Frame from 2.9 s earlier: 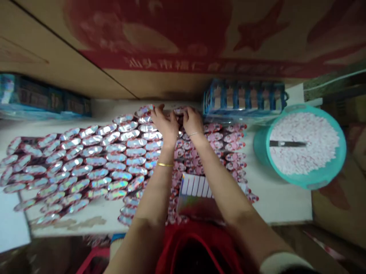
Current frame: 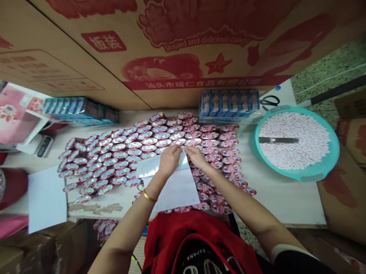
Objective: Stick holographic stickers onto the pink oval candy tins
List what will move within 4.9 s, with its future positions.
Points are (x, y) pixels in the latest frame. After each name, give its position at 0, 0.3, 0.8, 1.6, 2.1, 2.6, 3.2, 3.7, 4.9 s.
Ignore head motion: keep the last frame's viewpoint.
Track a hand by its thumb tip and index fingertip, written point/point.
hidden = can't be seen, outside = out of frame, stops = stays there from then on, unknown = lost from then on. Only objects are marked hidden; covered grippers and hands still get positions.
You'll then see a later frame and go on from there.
holographic sticker sheet with white backing: (170, 183) (172, 180) (170, 183) (151, 179) stops
holographic sticker strip: hidden hidden (179, 153) (188, 129) (190, 127) (191, 127) hidden hidden hidden
holographic sticker strip: hidden hidden hidden (169, 119) (172, 121) (177, 121) (186, 122) stops
left hand: (180, 152)/(184, 150) (181, 161)/(181, 161) (176, 154)/(180, 143) (183, 127)/(169, 120) (184, 128)/(173, 120) (184, 130)/(177, 120) (180, 122)/(179, 126) (183, 123)/(182, 124) (181, 123)/(176, 119)
right hand: (182, 148)/(184, 153) (187, 147)/(188, 152) (182, 149)/(185, 154) (195, 126)/(195, 133) (196, 124)/(196, 128) (196, 125)/(197, 126) (191, 118)/(190, 122) (195, 117)/(194, 119) (195, 119)/(193, 119)

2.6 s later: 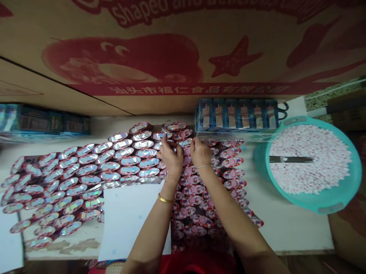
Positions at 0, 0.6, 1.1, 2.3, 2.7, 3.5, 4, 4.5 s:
holographic sticker sheet with white backing: (133, 218) (133, 218) (133, 218) (133, 218) (133, 218) (148, 230) (160, 236) (167, 223)
holographic sticker strip: (167, 135) (179, 139) (182, 135) (181, 134) hidden hidden hidden hidden
left hand: (177, 146)/(167, 134) (171, 141)/(169, 144) (175, 137)/(174, 139) (172, 138)/(166, 132) (129, 161)/(132, 153) (140, 204)/(143, 200) (154, 213)/(158, 206) (156, 202)/(160, 182)
right hand: (192, 140)/(192, 139) (185, 133)/(184, 136) (190, 130)/(189, 130) (191, 131)/(188, 131) (184, 141)/(182, 140) (153, 205)/(159, 183) (162, 211)/(168, 208) (174, 204)/(178, 201)

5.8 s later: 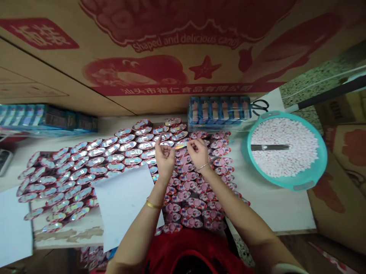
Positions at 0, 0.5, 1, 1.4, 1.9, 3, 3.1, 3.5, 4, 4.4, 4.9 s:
holographic sticker sheet with white backing: (126, 205) (126, 205) (126, 205) (126, 205) (126, 205) (143, 209) (144, 216) (161, 241) (195, 235) (215, 252) (215, 194)
holographic sticker strip: (161, 138) (164, 132) (180, 153) (182, 154) (184, 151) hidden hidden hidden hidden hidden hidden
holographic sticker strip: hidden hidden hidden hidden hidden hidden hidden hidden hidden (209, 236) (125, 201)
left hand: (174, 147)/(161, 136) (176, 146)/(165, 134) (173, 153)/(170, 154) (175, 153)/(175, 156) (178, 153)/(177, 155) (123, 198)/(124, 193) (119, 208)/(123, 201) (122, 247)/(130, 228) outside (200, 237)/(224, 260) (152, 211)/(128, 196)
right hand: (188, 143)/(188, 148) (188, 140)/(188, 142) (185, 146)/(186, 146) (188, 150)/(190, 140) (191, 147)/(184, 138) (141, 194)/(138, 181) (130, 206)/(123, 194) (135, 232)/(143, 228) (197, 228)/(194, 217) (213, 220)/(209, 206) (214, 185)/(212, 170)

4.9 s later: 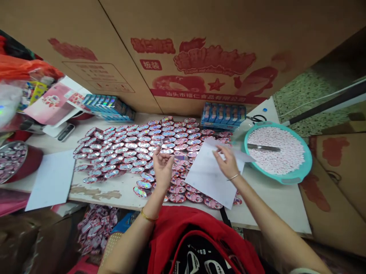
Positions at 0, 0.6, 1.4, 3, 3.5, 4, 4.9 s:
holographic sticker sheet with white backing: (214, 172) (215, 165) (215, 165) (209, 178) (210, 178) (210, 178) (210, 181)
holographic sticker strip: (180, 158) (179, 140) (180, 135) hidden hidden hidden hidden
holographic sticker strip: (160, 146) (164, 136) (180, 139) hidden hidden hidden hidden
left hand: (174, 156)/(161, 146) (174, 143)/(165, 136) (174, 139)/(169, 136) (213, 150)/(215, 143) unknown
right hand: (214, 152)/(214, 147) (185, 140)/(186, 144) (186, 138)/(186, 135) (221, 166)/(215, 162) unknown

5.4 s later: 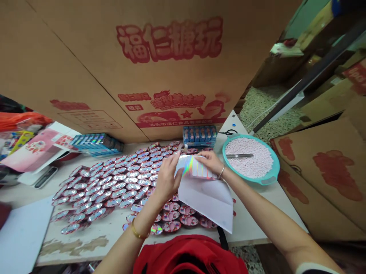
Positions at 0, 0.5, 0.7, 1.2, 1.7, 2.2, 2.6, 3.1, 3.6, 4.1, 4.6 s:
holographic sticker sheet with white backing: (206, 189) (205, 207) (211, 204) (210, 191) (210, 191) (210, 191) (210, 191) (210, 191) (207, 194) (207, 209) (205, 205)
holographic sticker strip: hidden hidden (194, 167) (172, 181) (171, 177) (171, 177) (170, 176) (170, 176) hidden hidden hidden
holographic sticker strip: hidden (201, 157) (187, 163) (157, 167) (164, 163) (160, 167) (169, 180) (172, 184) hidden hidden hidden
left hand: (182, 170)/(183, 156) (194, 171)/(202, 160) (190, 176)/(188, 161) (167, 178)/(157, 166) (165, 176)/(163, 163) (164, 174)/(162, 164) (165, 178)/(163, 181) (168, 184)/(168, 185) (169, 180)/(164, 176) (198, 177)/(200, 170) (192, 175)/(194, 173)
right hand: (194, 157)/(194, 161) (199, 165)/(201, 168) (207, 166)/(208, 169) (178, 177)/(178, 181) (176, 178)/(177, 181) (177, 178)/(176, 175) (174, 177)/(175, 181) (177, 181)/(178, 185) (190, 172)/(192, 163) (204, 192)/(203, 186) (197, 172)/(196, 176)

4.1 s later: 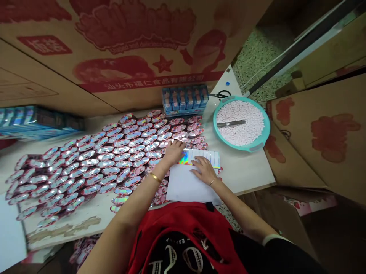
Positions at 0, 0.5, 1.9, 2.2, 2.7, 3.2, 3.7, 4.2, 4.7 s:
holographic sticker sheet with white backing: (194, 177) (192, 175) (202, 169) (202, 168) (202, 168) (202, 168) (202, 168) (202, 168) (196, 168)
holographic sticker strip: hidden hidden (173, 158) (155, 173) (153, 171) (156, 170) hidden hidden hidden
holographic sticker strip: hidden hidden hidden (130, 158) (137, 163) (142, 161) (139, 178) (138, 173) hidden
left hand: (184, 152)/(187, 144) (178, 152)/(180, 149) (174, 165)/(166, 152) (148, 174)/(132, 164) (146, 172)/(137, 161) (148, 171)/(141, 161) (132, 181)/(132, 183) (133, 176)/(133, 178) (140, 165)/(136, 160)
right hand: (192, 167)/(191, 160) (183, 148)/(183, 152) (186, 145)/(187, 146) (163, 167)/(165, 165) (160, 169)/(162, 173) (163, 169)/(162, 166) (141, 172)/(146, 175) (140, 169)/(142, 171) (168, 147)/(167, 139)

